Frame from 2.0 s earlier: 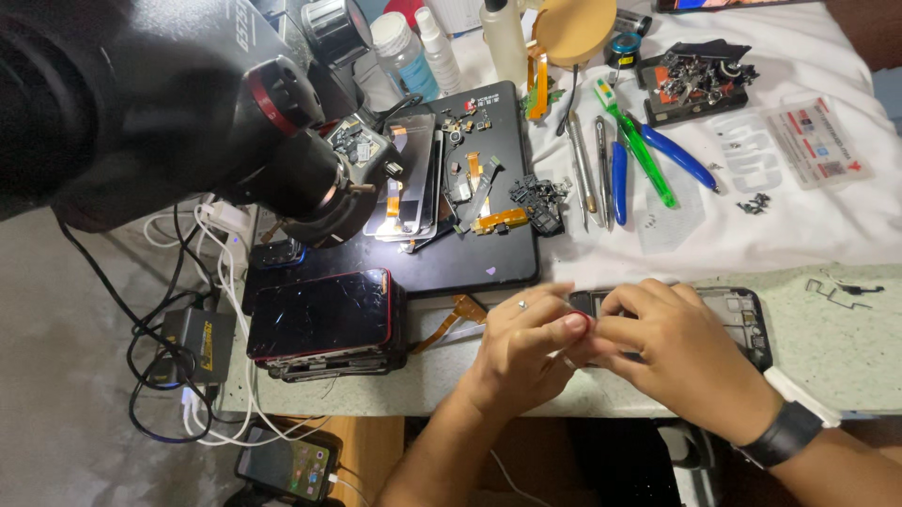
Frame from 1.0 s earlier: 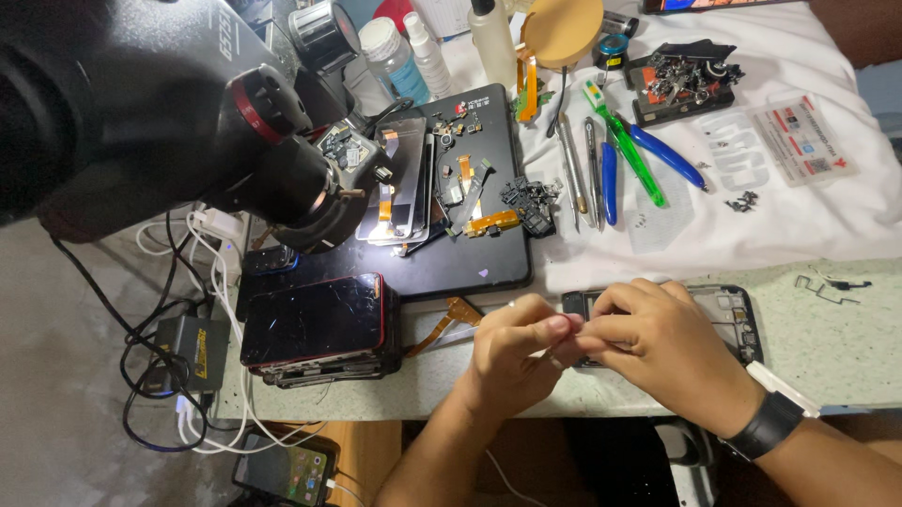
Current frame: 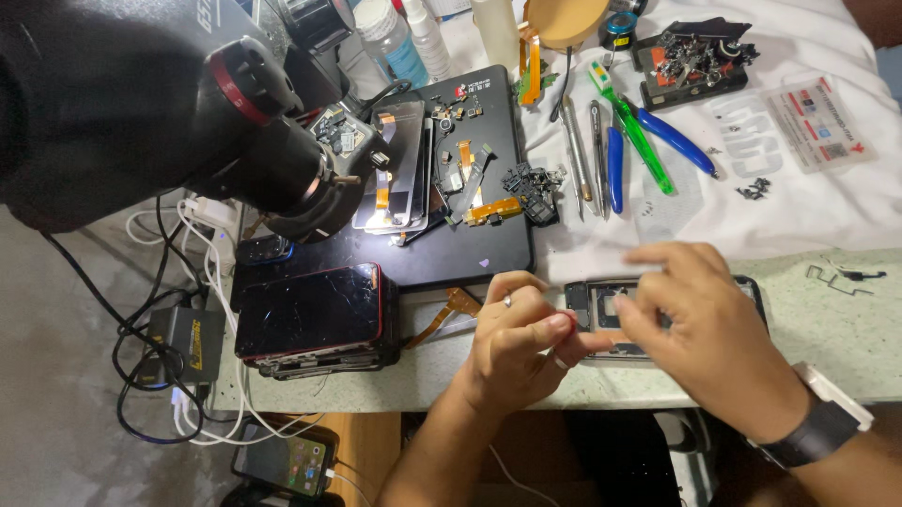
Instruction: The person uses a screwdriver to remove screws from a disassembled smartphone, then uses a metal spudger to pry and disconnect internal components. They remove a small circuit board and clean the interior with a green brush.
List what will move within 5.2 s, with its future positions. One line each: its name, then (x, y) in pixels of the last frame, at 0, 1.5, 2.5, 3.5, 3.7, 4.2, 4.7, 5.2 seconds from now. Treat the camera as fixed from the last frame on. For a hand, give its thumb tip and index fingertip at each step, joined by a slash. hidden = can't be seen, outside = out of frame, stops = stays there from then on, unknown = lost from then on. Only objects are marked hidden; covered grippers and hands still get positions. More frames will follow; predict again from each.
red-capped precision screwdriver: (571, 324) (589, 309) (560, 327) (535, 308) (545, 324) (582, 331) (575, 321) (602, 353)
left hand: (614, 342)/(570, 308) (594, 348)/(572, 307) (585, 334)/(530, 312) (565, 315)/(500, 297) (566, 329)/(522, 304) (596, 345)/(577, 317) (585, 343)/(571, 305) (582, 359)/(592, 341)
right hand: (623, 308)/(654, 319) (593, 348)/(591, 326) (584, 343)/(588, 329) (674, 207)/(663, 195) (651, 267)/(649, 252) (601, 365)/(589, 332) stops

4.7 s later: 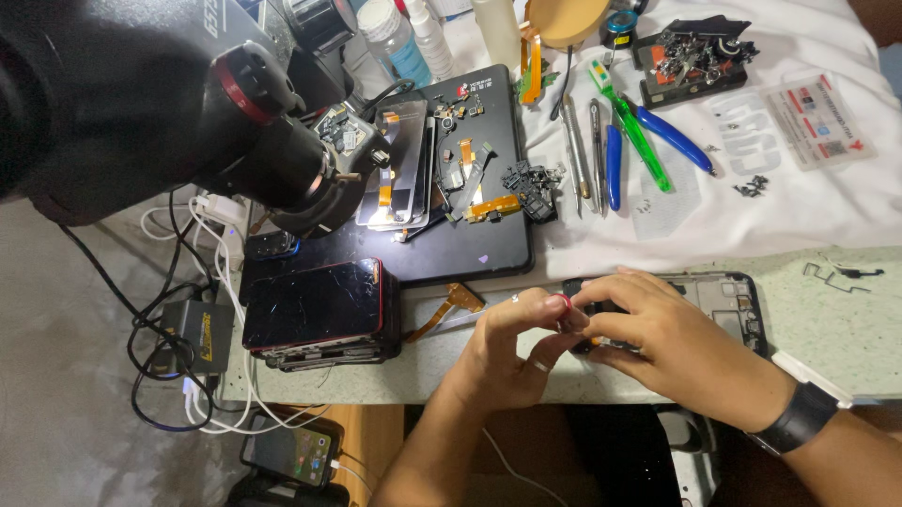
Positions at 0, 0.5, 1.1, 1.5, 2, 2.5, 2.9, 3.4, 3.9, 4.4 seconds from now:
red-capped precision screwdriver: (567, 315) (592, 346) (575, 327) (569, 335) (572, 334) (568, 321) (580, 343) (569, 331) (583, 340) (588, 339)
left hand: (578, 338)/(561, 299) (575, 353)/(581, 334) (591, 340)/(578, 304) (576, 348)/(557, 335) (598, 338)/(570, 323) (574, 333)/(558, 310) (595, 345)/(572, 329) (574, 357)/(544, 330) (588, 342)/(563, 324) (587, 357)/(573, 328)

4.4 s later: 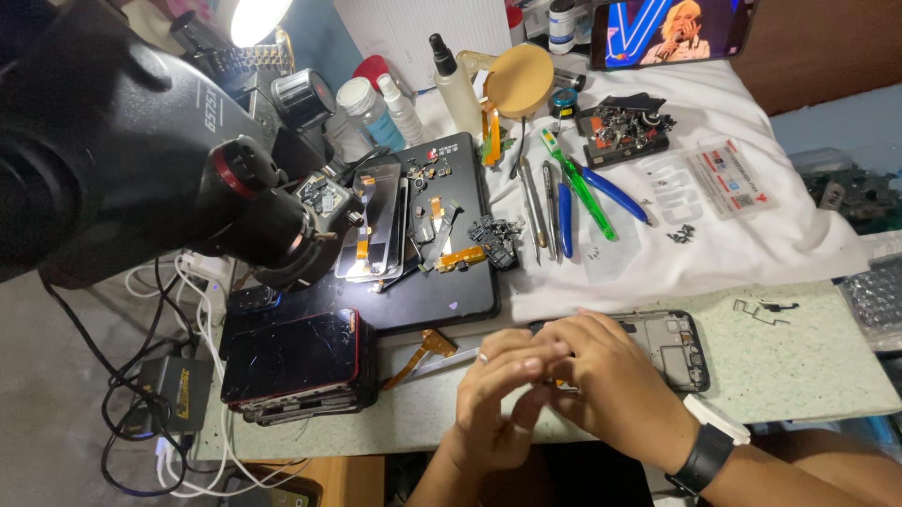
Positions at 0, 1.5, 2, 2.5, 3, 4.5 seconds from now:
red-capped precision screwdriver: (544, 375) (520, 380) (531, 377) (528, 377) (524, 384) (474, 351)
left hand: (545, 391)/(528, 365) (545, 381)/(502, 354) (537, 388)/(510, 364) (548, 380)/(511, 361) (541, 386)/(503, 371) (507, 360)/(439, 319)

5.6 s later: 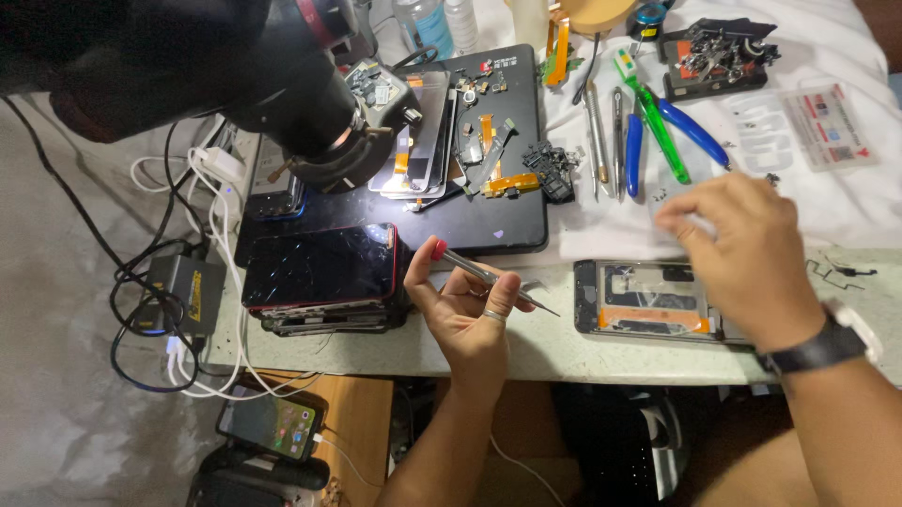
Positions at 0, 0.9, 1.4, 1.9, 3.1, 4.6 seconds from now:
red-capped precision screwdriver: (490, 277) (501, 276) (527, 282) (571, 304) (625, 317) (634, 308)
left hand: (511, 277)/(441, 240) (521, 278)/(452, 236) (550, 289)/(483, 240) (583, 322)/(546, 284) (608, 327)/(622, 297) (625, 318)/(630, 295)
right hand: (666, 221)/(666, 218) (676, 211)/(677, 205) (613, 311)/(613, 292) (632, 344)/(618, 300) (625, 347)/(611, 317) (627, 338)/(611, 318)

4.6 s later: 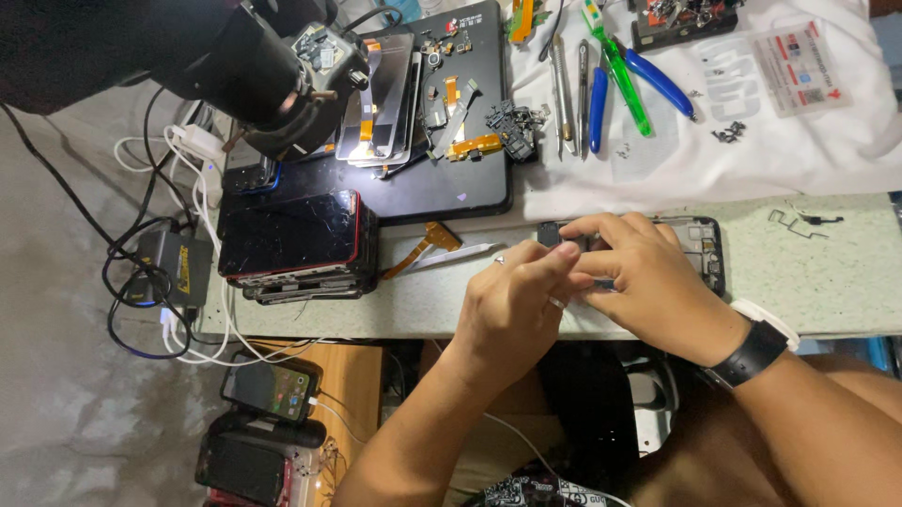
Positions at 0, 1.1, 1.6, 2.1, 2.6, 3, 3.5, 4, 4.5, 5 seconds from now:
red-capped precision screwdriver: (575, 262) (569, 275) (556, 264) (579, 276) (583, 266) (564, 271) (575, 283) (548, 262) (548, 271) (537, 278)
left hand: (571, 273)/(566, 247) (556, 282)/(553, 263) (572, 258)/(553, 227) (560, 286)/(582, 258) (564, 277)/(575, 248) (582, 275)/(567, 248) (567, 290)/(566, 270) (551, 277)/(530, 239) (565, 280)/(539, 251) (564, 284)/(526, 259)
right hand: (585, 297)/(569, 277) (577, 301)/(557, 269) (568, 296)/(565, 278) (571, 300)/(568, 276) (569, 299)/(565, 272) (569, 293)/(575, 281) (568, 301)/(569, 283) (562, 296)/(569, 277) stops

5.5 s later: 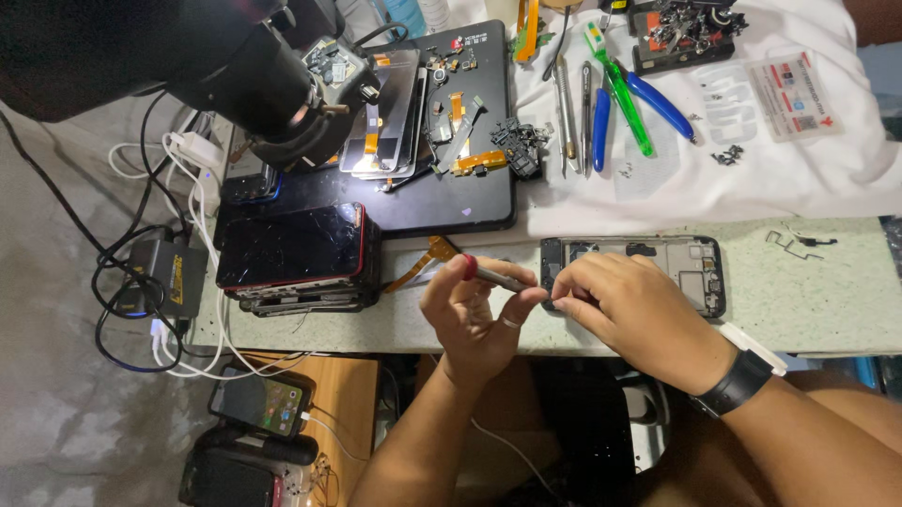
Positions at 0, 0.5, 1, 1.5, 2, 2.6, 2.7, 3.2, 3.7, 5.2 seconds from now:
red-capped precision screwdriver: (502, 280) (516, 277) (521, 271) (490, 250) (490, 252) (477, 259) (477, 259) (477, 259) (476, 260) (591, 308)
disassembled smartphone frame: (631, 276) (631, 276) (631, 276) (631, 276) (635, 273) (643, 271) (643, 271) (642, 276) (643, 275) (642, 351)
left hand: (540, 299)/(466, 262) (548, 290)/(484, 257) (552, 286)/(494, 251) (521, 261)/(450, 227) (522, 260)/(455, 225) (510, 264)/(433, 241) (509, 265)/(433, 242) (509, 265)/(434, 240) (510, 266)/(433, 242) (577, 312)/(552, 304)
right hand: (558, 308)/(565, 298) (765, 121)/(773, 122) (629, 162)/(636, 169) (609, 270)/(616, 222) (594, 319)/(591, 243) (605, 320)/(590, 233) (605, 318)/(592, 234) (599, 317)/(594, 237) (590, 299)/(575, 249) (610, 291)/(575, 261)

